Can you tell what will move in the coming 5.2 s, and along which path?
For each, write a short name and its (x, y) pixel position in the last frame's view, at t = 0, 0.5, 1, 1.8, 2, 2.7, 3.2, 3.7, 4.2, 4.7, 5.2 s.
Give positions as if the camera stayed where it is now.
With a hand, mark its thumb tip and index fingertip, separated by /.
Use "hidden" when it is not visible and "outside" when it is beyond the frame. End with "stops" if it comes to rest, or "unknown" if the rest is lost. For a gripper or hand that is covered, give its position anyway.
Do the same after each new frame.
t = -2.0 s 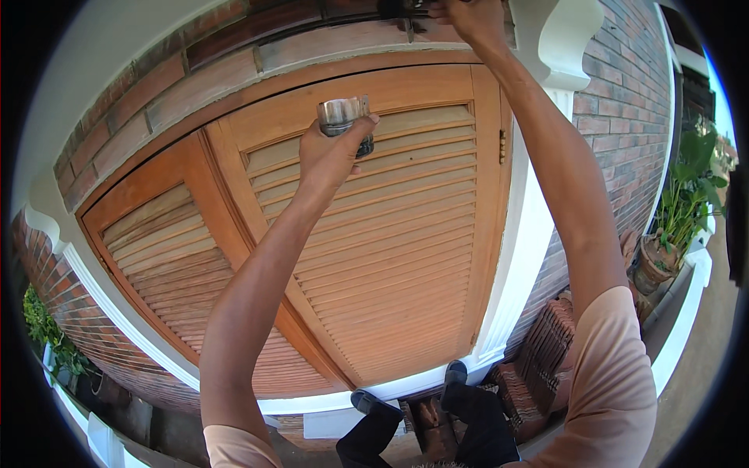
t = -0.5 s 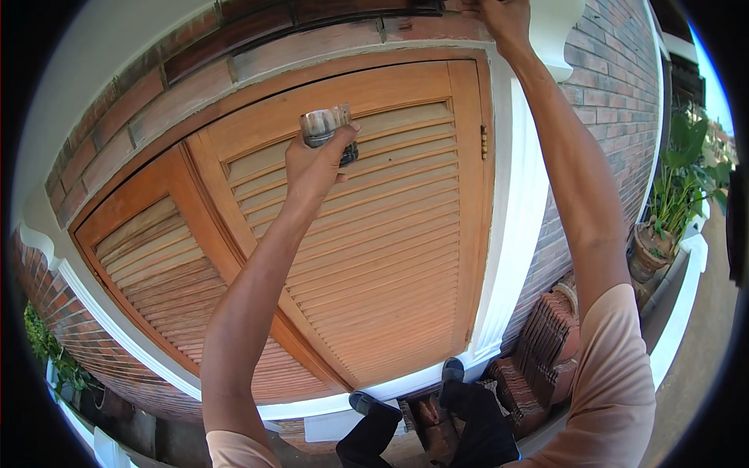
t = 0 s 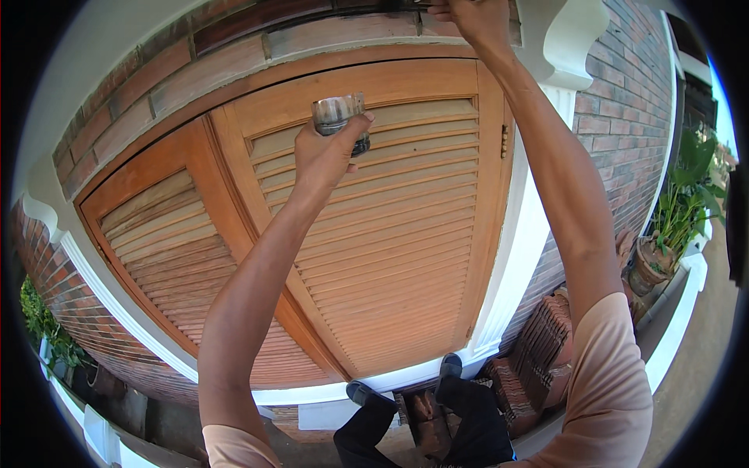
clear plastic cup of dark stain: (341, 122) (345, 121) (376, 117) (390, 121) (396, 119) (437, 213) (458, 414) (455, 435) (449, 424) (449, 410) (440, 404)
black-handled paintbrush: (428, 2) (439, 9) (499, 21) (491, 29) (494, 21) (577, 128) (570, 394) (500, 437) (496, 421) (492, 423) (476, 415)
left hand: (370, 116)/(354, 123) (378, 116)/(359, 123) (412, 112)/(386, 118) (424, 118)/(399, 123) (430, 117)/(404, 122) (476, 224)/(439, 203) (486, 416)/(447, 386) (479, 438)/(446, 413) (473, 430)/(435, 404) (472, 417)/(433, 391) (462, 412)/(423, 386)
right hand: outside (469, 2)/(464, 3) (503, 19)/(503, 13) (504, 25)/(499, 24) (505, 22)/(499, 19) (628, 138)/(607, 129) (610, 379)/(598, 367) (502, 436)/(503, 427) (505, 419)/(502, 410) (505, 433)/(493, 424) (494, 421)/(477, 414)

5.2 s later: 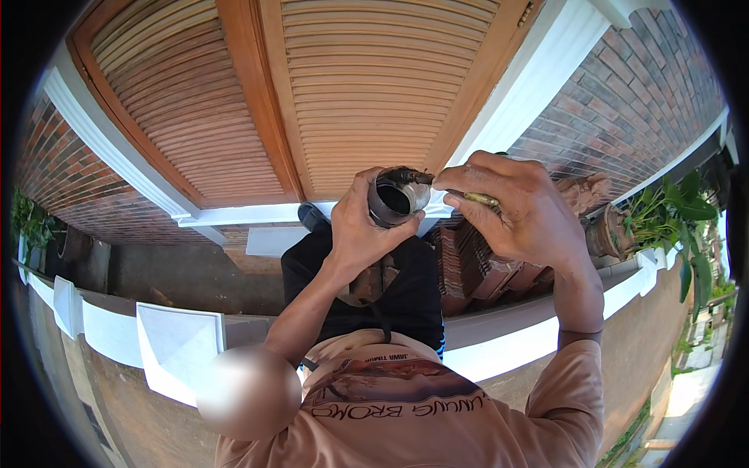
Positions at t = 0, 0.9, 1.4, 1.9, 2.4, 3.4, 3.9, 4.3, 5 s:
clear plastic cup of dark stain: (397, 197) (395, 190) (398, 179) (405, 166) outside outside outside outside outside
black-handled paintbrush: (440, 186) (443, 190) (434, 173) (461, 141) outside outside hidden hidden hidden
left hand: (416, 215)/(384, 171) (417, 210)/(384, 162) (424, 196)/(387, 152) (427, 182)/(394, 138) outside outside outside outside outside
right hand: (457, 203)/(442, 183) (460, 218)/(449, 203) (456, 193)/(438, 168) (476, 159)/(470, 131) (617, 4)/outside unknown

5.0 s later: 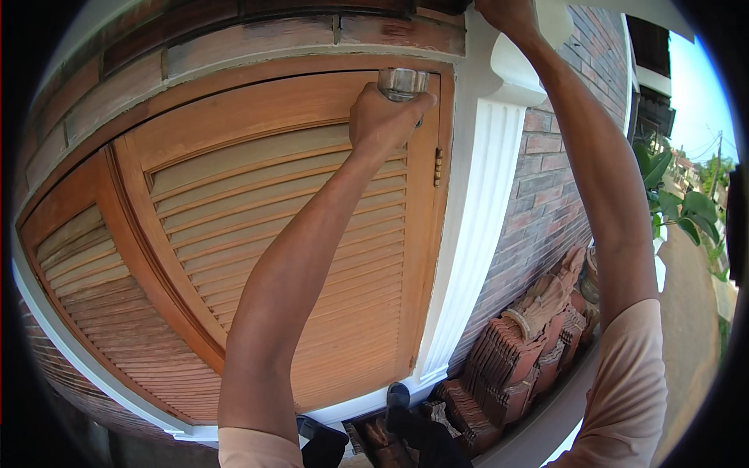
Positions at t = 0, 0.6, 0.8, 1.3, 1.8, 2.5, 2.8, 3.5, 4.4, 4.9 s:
clear plastic cup of dark stain: (403, 88) (399, 91) (399, 91) (394, 95) (392, 97) (388, 99) (384, 100) (381, 100) (384, 110) (380, 109)
black-handled paintbrush: (456, 5) (458, 6) (434, 5) (449, 8) hidden hidden hidden hidden hidden (436, 15)
left hand: (432, 101)/(407, 106) (427, 106)/(403, 110) (430, 106)/(406, 111) (423, 108)/(401, 114) (420, 111)/(396, 115) (417, 112)/(390, 115) (412, 113)/(388, 117) (410, 113)/(387, 117) (411, 123)/(391, 126) (409, 124)/(384, 125)
right hand: outside outside outside outside outside outside outside outside outside (454, 1)/(453, 5)

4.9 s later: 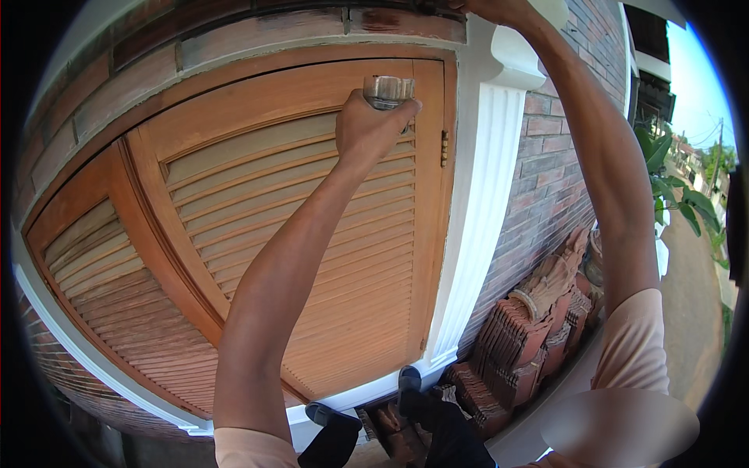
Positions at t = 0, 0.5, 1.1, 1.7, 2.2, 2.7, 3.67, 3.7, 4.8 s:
clear plastic cup of dark stain: (389, 95) (389, 94) (389, 100) (385, 107) (384, 113) (362, 134) (356, 298) (355, 318) outside
black-handled paintbrush: (438, 6) (422, 3) (453, 4) (483, 7) (464, 7) outside (494, 200) (491, 246) outside
left hand: (417, 107)/(392, 110) (419, 106)/(395, 110) (418, 111)/(398, 116) (414, 115)/(393, 122) (412, 121)/(390, 122) (393, 141)/(365, 143) (390, 299)/(359, 279) (388, 322)/(356, 301) outside
right hand: outside outside outside outside outside outside (540, 198)/(513, 185) (537, 242)/(511, 228) outside

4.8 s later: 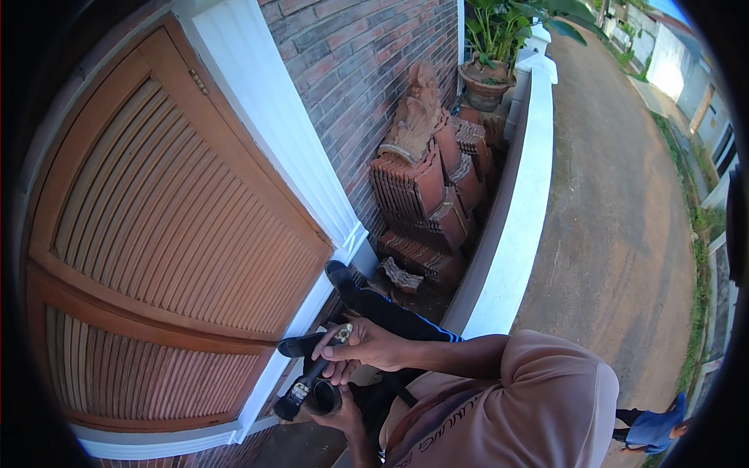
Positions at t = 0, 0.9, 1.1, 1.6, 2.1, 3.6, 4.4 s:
clear plastic cup of dark stain: (322, 399) (332, 411) (321, 415) (310, 408) (313, 414) (188, 366) (134, 126)
black-handled paintbrush: (314, 372) (310, 386) (300, 390) (293, 383) (295, 380) (151, 193) outside
left hand: (340, 385)/(302, 386) (347, 397)/(313, 408) (335, 401)/(303, 414) (325, 395)/(297, 407) (329, 404)/(292, 417) (205, 360)/(178, 355) (145, 112)/(139, 118)
right hand: (325, 349)/(315, 357) (318, 359)/(309, 367) (307, 365)/(298, 372) (305, 363)/(293, 365) (307, 359)/(295, 364) (167, 173)/(160, 169) outside

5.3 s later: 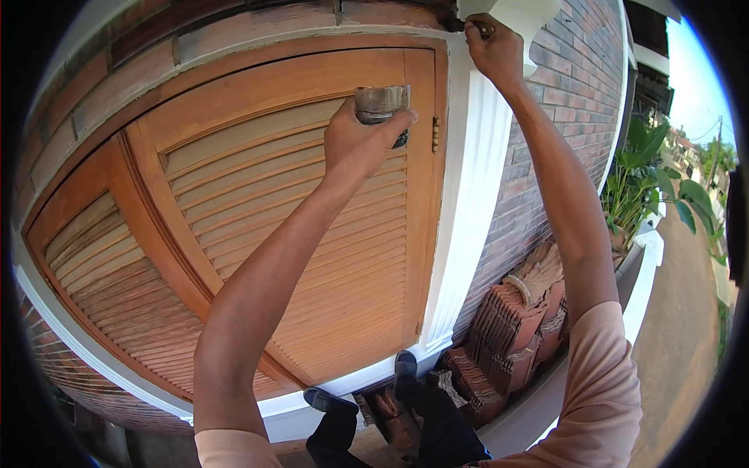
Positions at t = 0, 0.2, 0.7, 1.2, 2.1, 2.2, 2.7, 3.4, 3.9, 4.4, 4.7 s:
clear plastic cup of dark stain: (383, 111) (382, 109) (377, 101) (343, 106) (338, 90) (338, 89) (347, 89) (348, 96) (351, 96) (358, 96) (357, 98)
black-handled paintbrush: (467, 26) (467, 15) (439, 16) (462, 7) (389, 10) (388, 12) (496, 16) (473, 34) (430, 22) (408, 8) (471, 17)
left hand: (412, 116)/(383, 110) (412, 113)/(384, 108) (406, 107)/(376, 104) (373, 106)/(342, 107) (369, 92)/(337, 95) (369, 92)/(337, 95) (378, 92)/(347, 94) (376, 96)/(346, 97) (380, 97)/(349, 100) stops
right hand: (469, 19)/(470, 16) (468, 15)/(466, 13) (452, 8)/(450, 6) (461, 2)/(456, 2) (424, 1)/(417, 3) (416, 2)/(410, 5) (495, 3)/(491, 4) (472, 34)/(471, 28) (441, 18)/(437, 17) (417, 11)/(413, 9) (474, 12)/(470, 14)

